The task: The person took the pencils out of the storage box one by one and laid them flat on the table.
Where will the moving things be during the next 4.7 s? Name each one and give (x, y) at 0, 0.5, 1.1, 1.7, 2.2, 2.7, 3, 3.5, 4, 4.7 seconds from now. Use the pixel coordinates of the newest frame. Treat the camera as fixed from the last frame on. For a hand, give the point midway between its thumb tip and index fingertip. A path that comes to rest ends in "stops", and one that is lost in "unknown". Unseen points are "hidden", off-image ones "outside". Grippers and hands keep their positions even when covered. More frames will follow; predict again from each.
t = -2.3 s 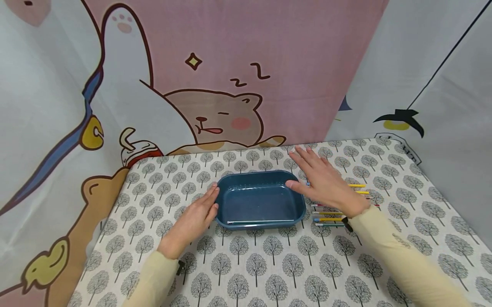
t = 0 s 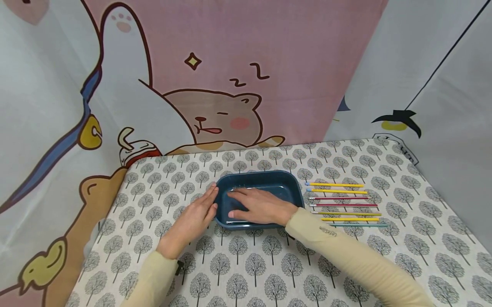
teal pencil with silver end: (261, 222) (261, 222) (260, 221) (264, 215) (263, 216) (263, 216) (264, 215) (264, 212) (264, 204) (270, 197)
right hand: (233, 204) (237, 212) (242, 221) (252, 217) (247, 217) (250, 218) (253, 217) (252, 214) (251, 206) (259, 197)

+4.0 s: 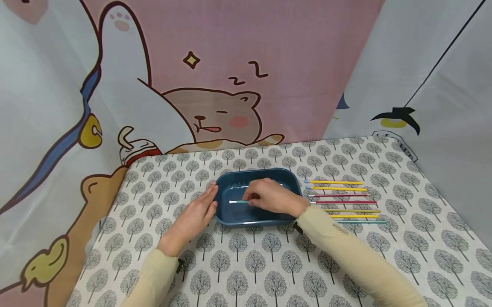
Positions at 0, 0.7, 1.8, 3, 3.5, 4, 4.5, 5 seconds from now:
teal pencil with silver end: (263, 201) (269, 195) (297, 189) (335, 196) (345, 204) (349, 215) (351, 222) (351, 226)
right hand: (250, 204) (258, 195) (287, 190) (327, 198) (335, 205) (339, 216) (340, 225) (338, 228)

